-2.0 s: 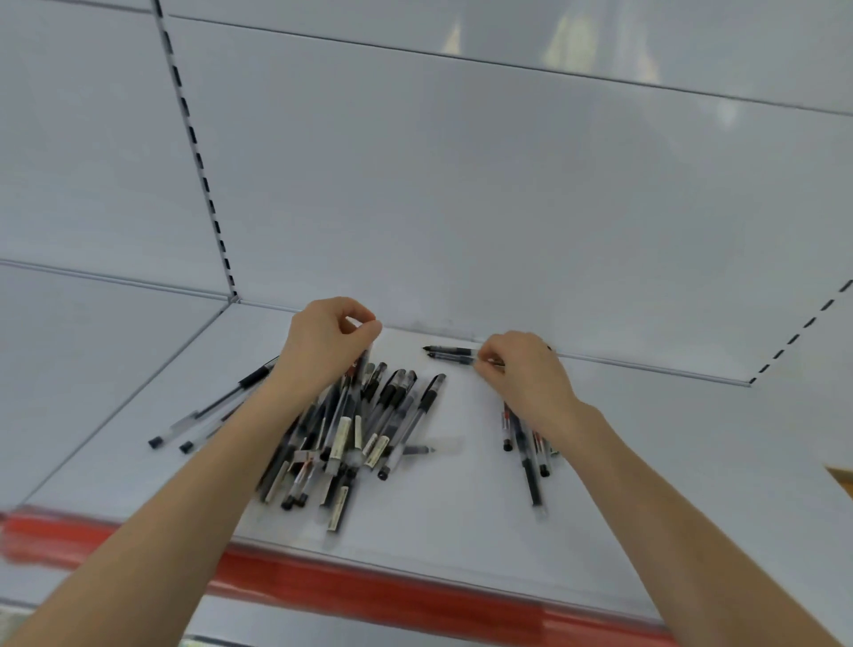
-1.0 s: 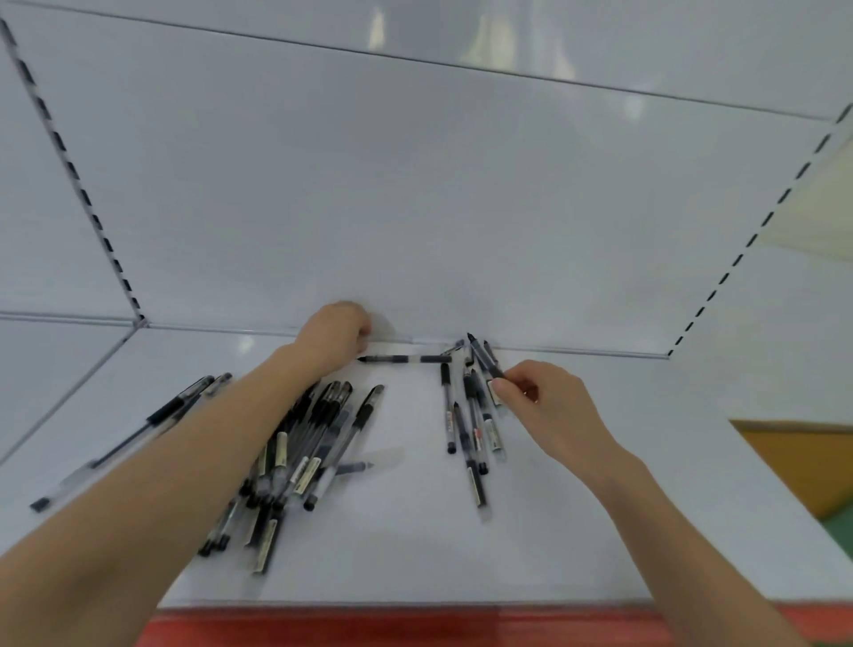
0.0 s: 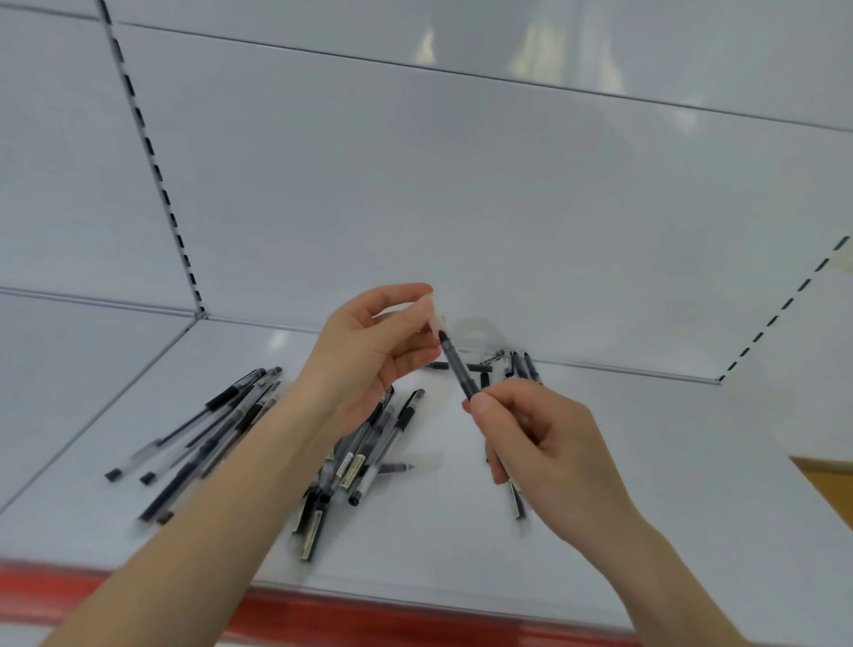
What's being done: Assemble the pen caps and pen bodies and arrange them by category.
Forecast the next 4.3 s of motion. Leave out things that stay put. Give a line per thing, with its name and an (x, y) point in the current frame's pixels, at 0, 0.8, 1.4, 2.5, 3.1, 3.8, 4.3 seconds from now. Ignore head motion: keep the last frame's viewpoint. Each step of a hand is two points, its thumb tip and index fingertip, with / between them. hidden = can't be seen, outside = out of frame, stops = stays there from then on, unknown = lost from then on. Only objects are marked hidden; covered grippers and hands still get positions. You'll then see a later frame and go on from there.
black rollerball pen: (476, 399) (359, 405) (322, 435) (322, 435) hidden hidden hidden
black rollerball pen: (469, 367) (469, 367) (441, 366) (458, 390) (461, 400) (395, 463) (380, 479)
translucent pen cap: (435, 317) (369, 330) hidden hidden hidden hidden hidden
translucent pen cap: hidden hidden hidden (405, 301) (435, 337) hidden hidden
left hand: (429, 302)/(438, 290) (368, 307)/(379, 301) (310, 345)/(310, 339) (402, 285)/(409, 271) (431, 319)/(434, 308) (430, 390)/(421, 378) (447, 395)/(434, 378)
right hand: (469, 396)/(466, 429) (451, 381)/(444, 404) (442, 358)/(443, 358) (459, 393)/(450, 413) (460, 398)/(454, 426) (487, 415)/(502, 432) (501, 418)/(527, 432)

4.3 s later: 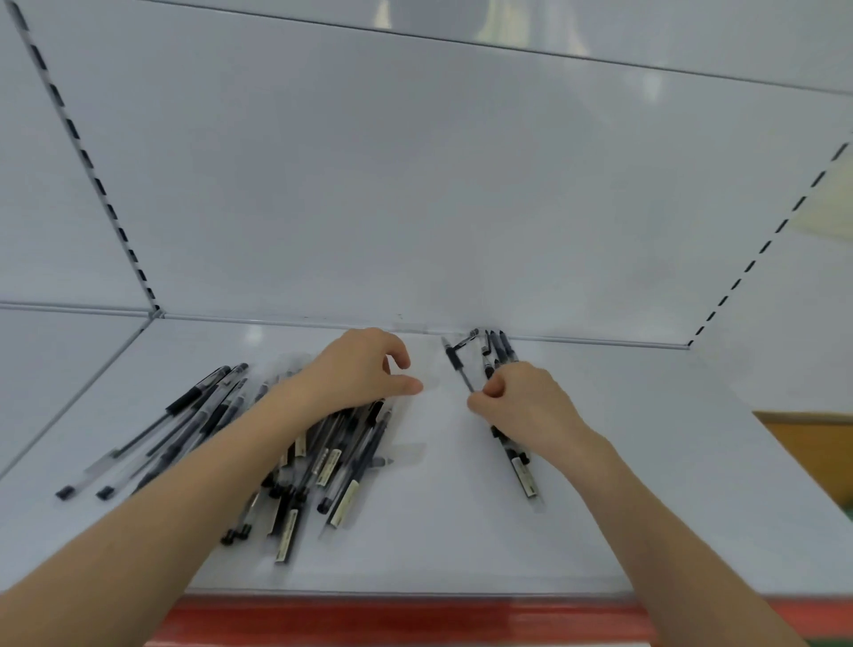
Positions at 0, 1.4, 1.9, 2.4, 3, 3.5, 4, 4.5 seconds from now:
clear gel pen with black grip: (469, 383) (529, 373) (505, 382) (517, 393) (433, 468) (458, 476) stops
black rollerball pen: (514, 460) (514, 460) (514, 460) (514, 460) (514, 460) (528, 423) (570, 421) (548, 379)
clear pen cap with black clip: (467, 339) (462, 283) (464, 302) (475, 309) (420, 375) (436, 410) stops
left hand: (423, 380)/(410, 363) (451, 268)/(453, 258) (451, 285)/(453, 278) (467, 294)/(465, 286) (434, 366)/(433, 364) (419, 356)/(412, 353) (470, 349)/(467, 336) (460, 313)/(480, 304)
right hand: (479, 398)/(505, 411) (531, 385)/(531, 404) (504, 388)/(498, 399) (522, 406)/(512, 406) (498, 424)/(511, 434) (523, 399)/(532, 422) (563, 409)/(565, 427) (545, 384)/(549, 405)

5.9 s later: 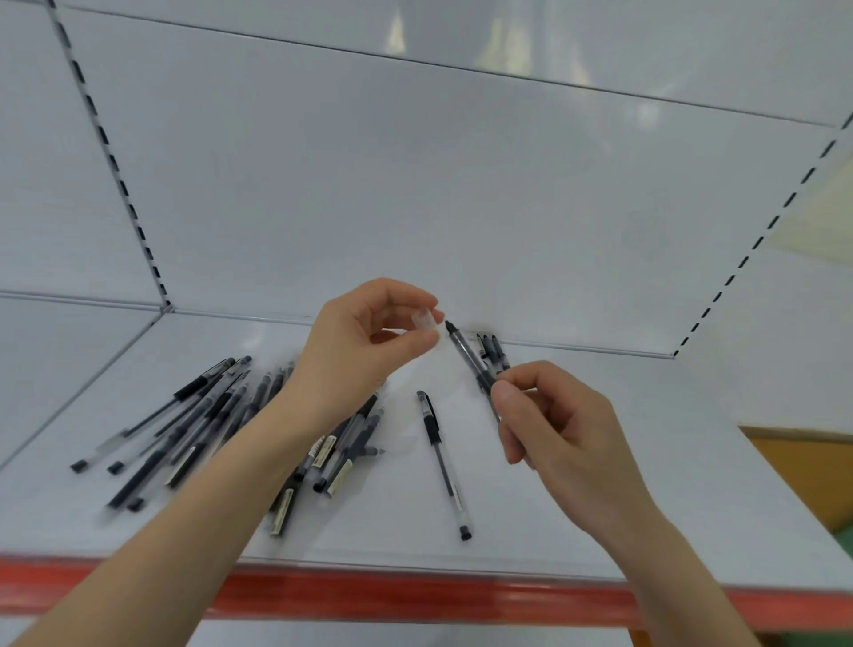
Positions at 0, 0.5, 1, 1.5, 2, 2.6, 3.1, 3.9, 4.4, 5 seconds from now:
black rollerball pen: (486, 382) (491, 386) (489, 393) (480, 395) (419, 456) (424, 479) stops
gel pen with black grip and red label: (494, 406) (494, 406) (494, 406) (494, 406) (494, 406) (530, 387) (588, 417) (581, 425) (520, 395) (489, 406)
translucent pen cap: (424, 320) (417, 325) (438, 335) (452, 342) (415, 395) hidden hidden hidden hidden hidden
clear pen cap with black clip: hidden hidden hidden hidden hidden (482, 345) (482, 345) (479, 348) (462, 303) (442, 310)
left hand: (439, 331)/(441, 309) (448, 334)/(460, 299) (424, 306)/(442, 289) (443, 316)/(458, 302) (427, 370)/(424, 364) (446, 369)/(457, 363) (474, 381)/(480, 383) (474, 351)/(475, 346) (452, 293)/(465, 279) (429, 302)/(439, 287)
right hand: (491, 387)/(491, 413) (492, 384)/(496, 415) (489, 392)/(484, 418) (481, 391)/(474, 416) (508, 399)/(508, 413) (530, 386)/(526, 392) (590, 422)/(582, 424) (580, 432)/(574, 434) (523, 417)/(519, 421) (499, 434)/(489, 423)

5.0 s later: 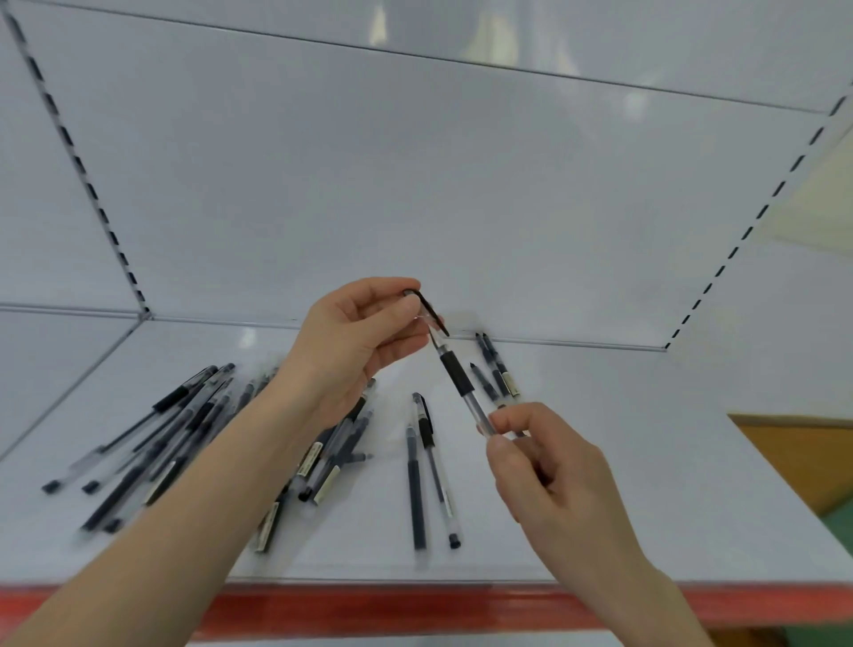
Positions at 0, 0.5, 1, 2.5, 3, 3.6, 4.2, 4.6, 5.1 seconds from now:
gel pen with black grip and red label: (478, 414) (492, 411) (396, 438) (370, 457) stops
black rollerball pen: (486, 386) (486, 386) (486, 386) (535, 378) (515, 395) (506, 394) (481, 475) (477, 481) (477, 481)
black rollerball pen: hidden hidden (492, 361) (492, 361) (492, 361) (492, 361) (492, 361) (492, 361) (552, 358)
clear pen cap with black clip: (428, 313) (459, 337) (398, 362) (393, 400) stops
translucent pen cap: hidden hidden hidden (477, 325) (456, 324) (473, 329) (456, 410) hidden hidden
left hand: (415, 304)/(424, 288) (449, 326)/(455, 311) (399, 347)/(407, 342) (461, 320)/(482, 325) (461, 320)/(470, 305) (466, 314)/(470, 308) (460, 383)/(456, 383) (410, 359)/(408, 359) (429, 338)/(422, 340)
right hand: (490, 442)/(479, 430) (494, 428)/(494, 445) (503, 382)/(504, 394) (532, 391)/(532, 404) (525, 408)/(506, 412) (502, 398)/(500, 424) (529, 388)/(536, 401) (491, 380)/(506, 382) (551, 387)/(548, 397)

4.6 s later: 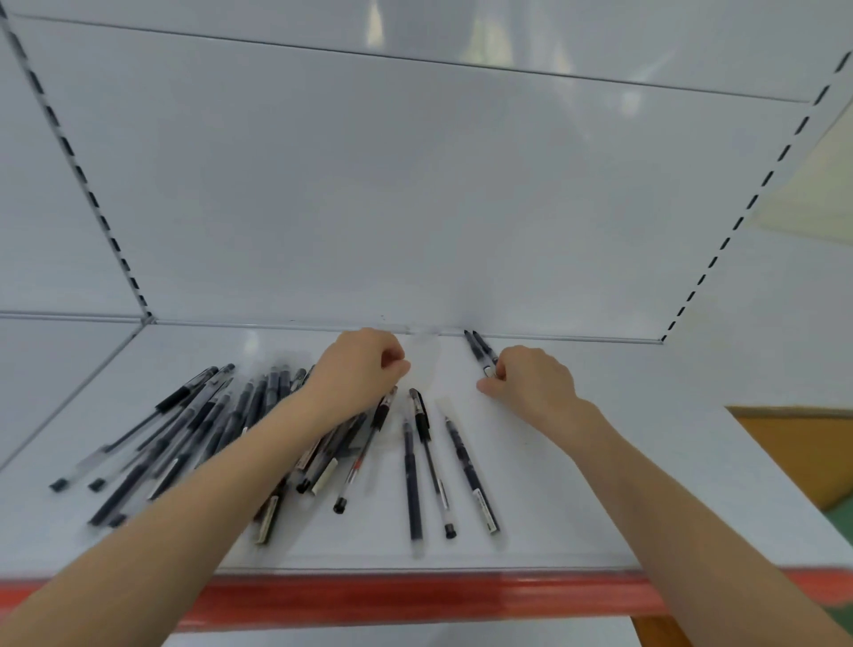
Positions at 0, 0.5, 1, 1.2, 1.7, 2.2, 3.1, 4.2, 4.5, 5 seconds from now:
black rollerball pen: (477, 352) (543, 349) (550, 346) (516, 337) (486, 357) (468, 372) (423, 461) stops
black rollerball pen: (486, 350) (486, 350) (486, 350) (486, 350) (486, 350) (486, 350) (488, 362) (523, 352) (493, 343) (485, 371)
translucent pen cap: hidden hidden (442, 303) (418, 294) (400, 305) (423, 308) hidden hidden hidden hidden
left hand: (405, 355)/(404, 356) (425, 335)/(418, 337) (439, 305)/(448, 304) (412, 299)/(426, 294) (392, 302)/(411, 290) (411, 292)/(420, 281) (387, 344)/(378, 346) (421, 294)/(448, 284) (412, 288)/(440, 274) (417, 289)/(424, 276)
right hand: (486, 375)/(501, 377) (544, 379)/(542, 389) (562, 368)/(555, 383) (537, 357)/(537, 382) (497, 363)/(498, 380) (475, 391)/(469, 414) (497, 360)/(498, 365) (516, 347)/(513, 355) (507, 353)/(488, 357) (497, 378)/(480, 395)

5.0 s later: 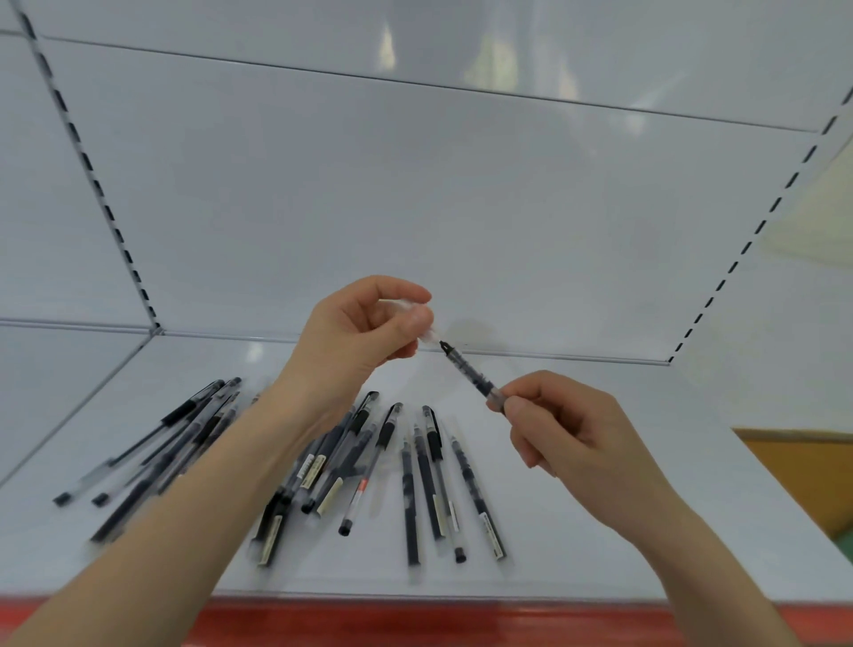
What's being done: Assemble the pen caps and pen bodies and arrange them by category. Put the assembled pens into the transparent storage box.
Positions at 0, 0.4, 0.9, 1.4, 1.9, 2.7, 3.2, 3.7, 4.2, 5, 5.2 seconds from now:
black rollerball pen: (477, 495) (477, 495) (477, 495) (477, 495) (477, 495) (469, 505) (483, 442) (385, 404) outside hidden hidden
black rollerball pen: (494, 395) (491, 398) (500, 389) (492, 402) (474, 401) (461, 465) (489, 416) (403, 369) outside outside outside
translucent pen cap: (421, 324) (421, 323) (424, 329) (430, 336) (439, 347) hidden hidden hidden hidden hidden hidden
bunch of black capped pens: hidden hidden (335, 466) (335, 466) (335, 466) (354, 449) (336, 413) (334, 433) outside hidden hidden
left hand: (428, 311)/(435, 299) (418, 303)/(419, 280) (426, 314)/(452, 308) (429, 321)/(420, 309) (428, 318)/(429, 319) (388, 445)/(359, 428) (383, 378)/(369, 380) (400, 415)/(408, 392) outside unknown
right hand: (507, 404)/(489, 420) (491, 400)/(484, 423) (507, 401)/(495, 407) (499, 405)/(486, 426) (473, 401)/(467, 428) (445, 455)/(464, 462) (477, 408)/(487, 432) (384, 369)/(379, 392) outside/(0, 404) outside outside

